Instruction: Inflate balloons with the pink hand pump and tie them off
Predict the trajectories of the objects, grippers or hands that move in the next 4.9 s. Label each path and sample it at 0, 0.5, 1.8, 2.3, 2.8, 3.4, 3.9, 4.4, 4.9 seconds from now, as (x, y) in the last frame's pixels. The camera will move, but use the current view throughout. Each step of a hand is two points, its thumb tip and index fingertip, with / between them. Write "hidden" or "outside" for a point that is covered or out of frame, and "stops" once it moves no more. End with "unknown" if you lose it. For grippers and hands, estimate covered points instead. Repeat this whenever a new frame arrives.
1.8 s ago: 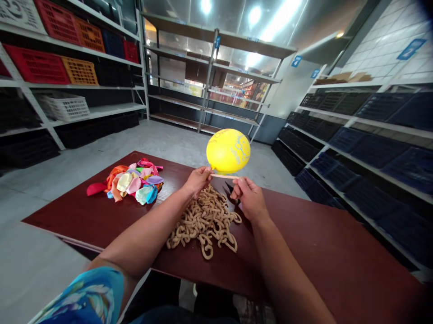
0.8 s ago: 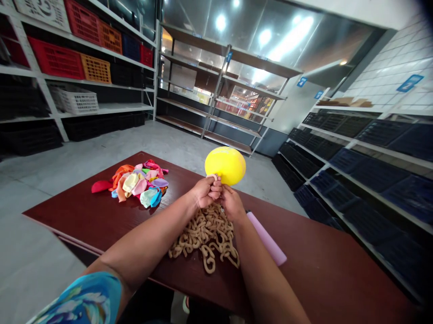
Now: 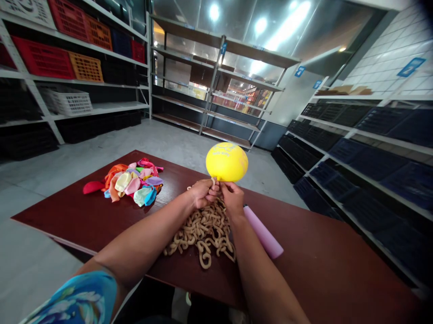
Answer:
yellow printed balloon: (227, 162) (216, 167) (213, 168) (213, 167) (214, 166) (218, 166) (218, 163) (219, 165) (225, 162)
short piece of twine: (215, 182) (211, 181) (216, 185) (222, 185) (217, 182) (220, 184) (226, 186) (229, 188) (220, 184)
left hand: (218, 181)/(217, 184) (211, 175)/(211, 184) (216, 183)/(215, 187) (219, 182)/(219, 189) (215, 179)/(215, 185) (217, 180)/(218, 186) (226, 188)/(225, 193) (226, 195)/(230, 191) (221, 187)/(221, 183)
right hand: (221, 183)/(220, 183) (216, 186)/(214, 188) (217, 187)/(219, 187) (222, 184)/(224, 186) (220, 184)/(221, 181) (222, 182)/(222, 184) (232, 181)/(230, 182) (235, 182)/(233, 183) (226, 182)/(224, 184)

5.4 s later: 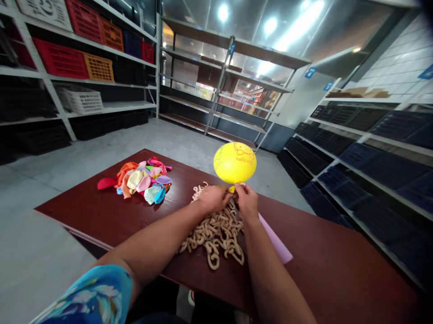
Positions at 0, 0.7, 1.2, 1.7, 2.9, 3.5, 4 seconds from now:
yellow printed balloon: (235, 163) (230, 172) (227, 178) stops
blue balloon: (160, 194) (160, 194) (167, 190) (200, 175) (203, 172) (192, 169) (194, 168)
pink hand pump: (274, 238) (274, 238) (274, 238) (274, 238) (254, 219) (231, 197) (230, 198)
right hand: (237, 183)/(237, 188) (198, 168)/(200, 166) (164, 183)/(164, 184) (206, 169)/(208, 168) (245, 201)/(250, 195) (231, 207)/(232, 193) (231, 207)/(231, 192)

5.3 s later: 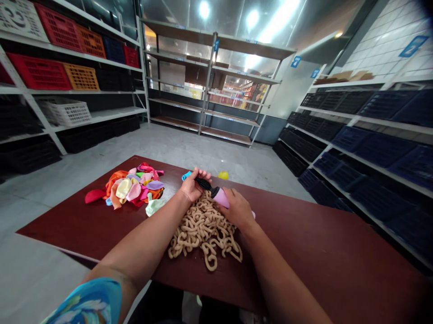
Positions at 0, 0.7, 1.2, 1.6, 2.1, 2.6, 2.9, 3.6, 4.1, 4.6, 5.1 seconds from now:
blue balloon: (186, 176) (175, 173) (164, 172) (154, 158) (164, 163) (158, 143) (169, 147) (157, 143) (170, 152) (157, 152) (161, 153)
left hand: (198, 167)/(201, 173) (190, 165)/(191, 164) (183, 166)/(182, 164) (180, 164)/(177, 164) (191, 170)/(187, 172) (184, 153)/(181, 156) (195, 159)/(191, 162) (185, 155)/(181, 156) (198, 163)/(194, 165) (187, 162)/(183, 164) (191, 163)/(187, 165)
right hand: (220, 205)/(222, 188) (222, 203)/(227, 196) (230, 203)/(231, 196) (232, 206)/(234, 197) (225, 205)/(229, 198) (234, 204)/(237, 198) (226, 202)/(231, 197) (233, 201)/(236, 195) (228, 201)/(233, 195) (234, 202)/(236, 196) (230, 201)/(233, 195)

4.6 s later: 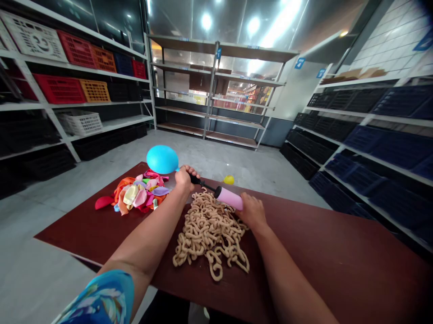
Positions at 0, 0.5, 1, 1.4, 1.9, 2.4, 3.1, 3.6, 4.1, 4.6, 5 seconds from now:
blue balloon: (162, 159) (166, 160) (161, 162) (166, 162) (159, 159) (166, 161) (168, 161) (154, 161) (168, 158) (151, 160) (167, 157)
left hand: (191, 168)/(187, 170) (195, 169)/(191, 171) (192, 170)/(188, 172) (196, 170)/(192, 172) (191, 170)/(187, 172) (196, 171)/(192, 173) (199, 173)/(195, 175) (187, 168)/(184, 170) (200, 172)/(196, 174) (187, 168)/(183, 169) (199, 172)/(196, 174)

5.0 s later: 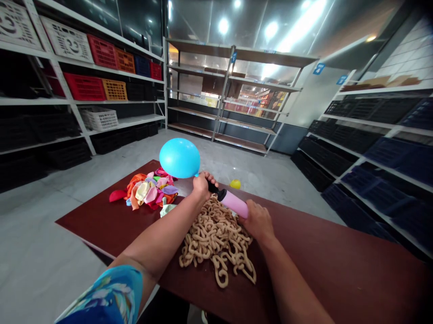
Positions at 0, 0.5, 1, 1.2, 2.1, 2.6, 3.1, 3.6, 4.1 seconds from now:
blue balloon: (179, 157) (165, 160) (178, 158) (167, 156) (168, 157) (177, 161) (162, 163) (178, 158) (183, 160)
left hand: (209, 175)/(206, 177) (197, 170)/(194, 171) (210, 175)/(206, 177) (202, 171)/(198, 172) (203, 172)/(199, 173) (209, 176)/(206, 178) (199, 171)/(195, 171) (212, 177)/(208, 179) (218, 180)/(214, 181)
right hand: (243, 216)/(246, 209) (253, 218)/(254, 210) (243, 216)/(246, 210) (248, 217)/(250, 210) (247, 217)/(250, 210) (245, 217)/(248, 210) (252, 219)/(254, 211) (244, 217)/(247, 209) (231, 211)/(236, 194)

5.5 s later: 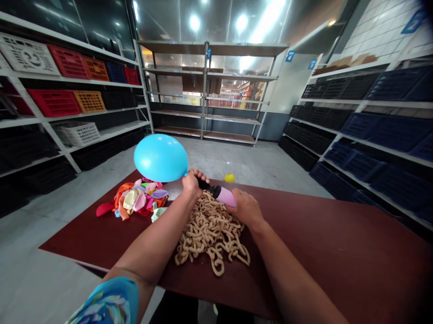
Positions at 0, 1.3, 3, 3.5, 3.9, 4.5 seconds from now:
blue balloon: (161, 157) (164, 160) (270, 176) (279, 176) (276, 171) (239, 155)
pink hand pump: (224, 195) (251, 196) (279, 231) stops
left hand: (198, 172)/(194, 174) (199, 176)/(197, 177) (241, 210)/(238, 208) (243, 208)/(239, 211) (241, 200)/(241, 207) (218, 179)/(216, 182)
right hand: (227, 205)/(233, 198) (247, 197)/(255, 196) (233, 198)/(228, 197) (236, 195)/(228, 191) (237, 195)/(232, 194) (225, 214)/(227, 210)

